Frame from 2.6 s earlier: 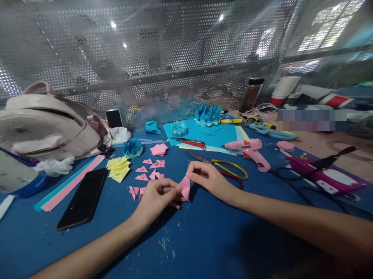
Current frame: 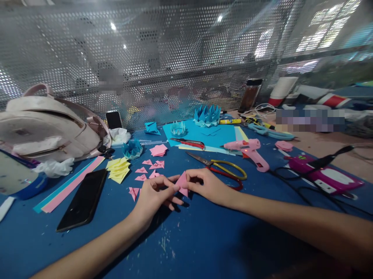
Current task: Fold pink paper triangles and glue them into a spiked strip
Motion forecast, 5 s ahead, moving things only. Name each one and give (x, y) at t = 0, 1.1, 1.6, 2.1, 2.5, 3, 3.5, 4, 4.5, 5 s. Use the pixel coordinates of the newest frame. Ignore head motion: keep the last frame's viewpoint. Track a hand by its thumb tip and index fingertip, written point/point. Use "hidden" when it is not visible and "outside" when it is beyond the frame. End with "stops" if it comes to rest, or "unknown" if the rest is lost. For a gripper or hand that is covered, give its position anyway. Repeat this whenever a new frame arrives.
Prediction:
pink origami paper square: (182, 184) (176, 176) (173, 172) (180, 183) (183, 188) (183, 189) (182, 190) (180, 190) (180, 192) (181, 195)
left hand: (183, 184)/(176, 191) (177, 178)/(171, 183) (173, 174)/(167, 180) (189, 189)/(177, 189) (192, 195)/(181, 179) (187, 184)/(182, 179) (187, 186)/(184, 182) (183, 188)/(185, 180) (182, 192)/(184, 180) (189, 190)/(191, 193)
right hand: (179, 184)/(189, 191) (182, 182)/(187, 187) (182, 182)/(187, 187) (180, 202)/(184, 189) (182, 206)/(185, 192) (182, 207)/(186, 191) (182, 207)/(185, 191) (183, 202)/(185, 190) (182, 203)/(185, 189) (183, 198)/(186, 196)

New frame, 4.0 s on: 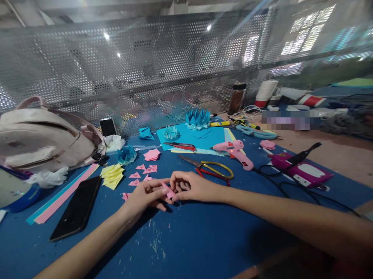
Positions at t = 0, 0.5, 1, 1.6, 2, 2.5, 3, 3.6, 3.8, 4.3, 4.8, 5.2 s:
pink origami paper square: (168, 191) (169, 193) (170, 196) (174, 202) (175, 213) (173, 212) (171, 211) (173, 212) stops
left hand: (171, 189)/(175, 181) (171, 193)/(174, 182) (177, 190)/(180, 194) (173, 195)/(169, 179) (164, 214)/(171, 211) (164, 225)/(173, 215) (162, 221)/(172, 216) (165, 229)/(173, 215) (166, 229)/(173, 215) (166, 227)/(173, 214) (167, 229)/(174, 215) (167, 230)/(174, 214)
right hand: (171, 202)/(173, 191) (171, 203)/(174, 190) (172, 199)/(175, 196) (173, 189)/(177, 193) (177, 200)/(181, 202) (172, 203)/(174, 204) (171, 207)/(170, 207) (175, 208)/(171, 206) (175, 205)/(172, 206) (174, 204)/(174, 206) (176, 207)/(173, 206) (177, 208)/(174, 208)

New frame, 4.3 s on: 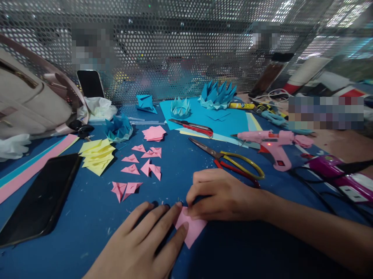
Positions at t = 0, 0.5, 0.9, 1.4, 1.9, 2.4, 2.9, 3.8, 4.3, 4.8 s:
left hand: (179, 249)/(187, 226) (180, 250)/(189, 227) (180, 251)/(189, 227) (174, 248)/(188, 223) (170, 243)/(189, 222) (171, 251)/(192, 232) (180, 250)/(188, 226) (181, 252)/(191, 231) (180, 258)/(188, 230) (176, 266)/(188, 242)
right hand: (193, 216)/(189, 214) (194, 218)/(189, 216) (195, 220)/(190, 218) (193, 219)/(186, 215) (197, 223)/(205, 217) (192, 217)/(191, 213) (191, 216)/(189, 212) (190, 215)/(189, 210) (190, 215)/(185, 207) (189, 207)/(191, 208)

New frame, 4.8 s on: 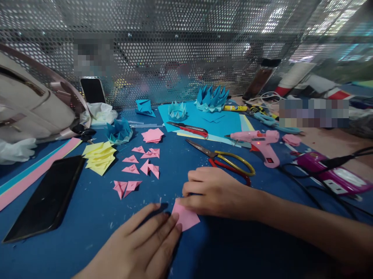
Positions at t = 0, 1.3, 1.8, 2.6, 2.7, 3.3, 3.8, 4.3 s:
pink origami paper square: (184, 215) (185, 218) (185, 224) (183, 228) (182, 228) (182, 227) (184, 229) (173, 224)
left hand: (173, 251)/(184, 231) (162, 234)/(189, 220) (161, 232)/(183, 225) (160, 234)/(181, 220) (159, 233)/(179, 221) (167, 237)/(180, 216) (177, 242)/(183, 231) (162, 220)/(170, 215)
right hand: (185, 201)/(187, 203) (181, 210)/(173, 197) (184, 218)/(182, 210) (185, 222)/(180, 214) (185, 218)/(178, 212) (187, 227)/(184, 214) (187, 222)/(191, 214) (187, 228)/(175, 212)

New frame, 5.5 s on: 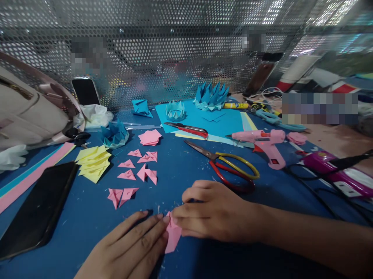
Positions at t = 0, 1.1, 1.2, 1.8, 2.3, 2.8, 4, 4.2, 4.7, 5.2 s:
pink origami paper square: (173, 232) (171, 230) (171, 231) (172, 232) (171, 235) (171, 234) (170, 234) (169, 234) (168, 235) (168, 238)
left hand: (148, 262)/(171, 237) (155, 265)/(172, 247) (151, 270)/(172, 248) (158, 250)/(174, 228) (166, 252)/(173, 229) (167, 260)/(174, 235) (157, 258)/(168, 244) (158, 260)/(166, 245) (156, 261)/(166, 245) (157, 264)/(177, 247)
right hand: (180, 231)/(180, 226) (182, 234)/(176, 231) (181, 242)/(177, 231) (179, 236)/(181, 231) (179, 236)/(176, 231) (180, 238)/(178, 231) (180, 232)/(178, 231) (180, 230)/(177, 231) (181, 240)/(181, 238) (172, 238)/(161, 225)

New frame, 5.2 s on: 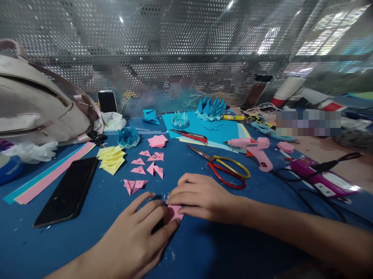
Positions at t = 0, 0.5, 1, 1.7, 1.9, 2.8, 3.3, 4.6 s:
pink origami paper square: (173, 214) (179, 217) (181, 219) (178, 212) (179, 213) (180, 213) (180, 213) (177, 212)
left hand: (165, 231)/(180, 221) (169, 234)/(179, 226) (168, 235)/(179, 225) (169, 229)/(176, 210) (171, 230)/(177, 212) (170, 232)/(181, 220) (172, 238)/(176, 228) (170, 240)/(176, 220)
right hand: (177, 213)/(168, 205) (180, 216)/(178, 210) (188, 224)/(185, 216) (182, 210)/(182, 209) (186, 214)/(182, 213) (185, 218)/(185, 213) (188, 210)/(186, 214) (187, 216)/(184, 212)

